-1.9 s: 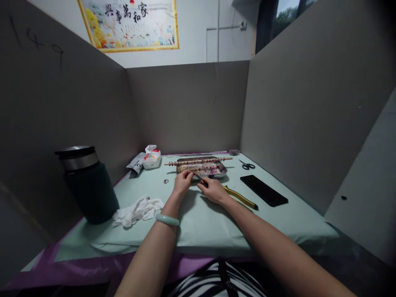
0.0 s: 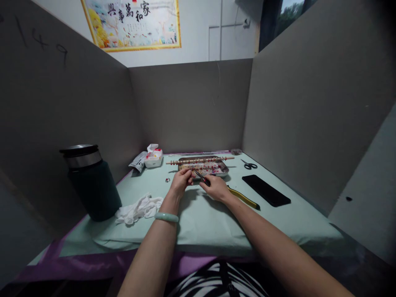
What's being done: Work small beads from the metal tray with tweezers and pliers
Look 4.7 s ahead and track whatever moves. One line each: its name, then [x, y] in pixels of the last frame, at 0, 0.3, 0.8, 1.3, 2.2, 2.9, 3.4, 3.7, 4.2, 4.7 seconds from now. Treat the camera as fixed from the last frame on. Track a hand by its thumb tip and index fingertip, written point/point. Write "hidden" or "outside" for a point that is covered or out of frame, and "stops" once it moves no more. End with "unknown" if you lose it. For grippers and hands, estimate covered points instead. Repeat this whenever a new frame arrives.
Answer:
left hand: [194, 170]/[194, 170] [196, 171]/[195, 172] [196, 171]/[195, 174] [196, 172]/[192, 175] [196, 171]/[194, 171] [197, 173]/[193, 170] [198, 173]/[195, 172] [198, 173]/[195, 174] [198, 174]/[199, 176] [195, 173]/[196, 178]

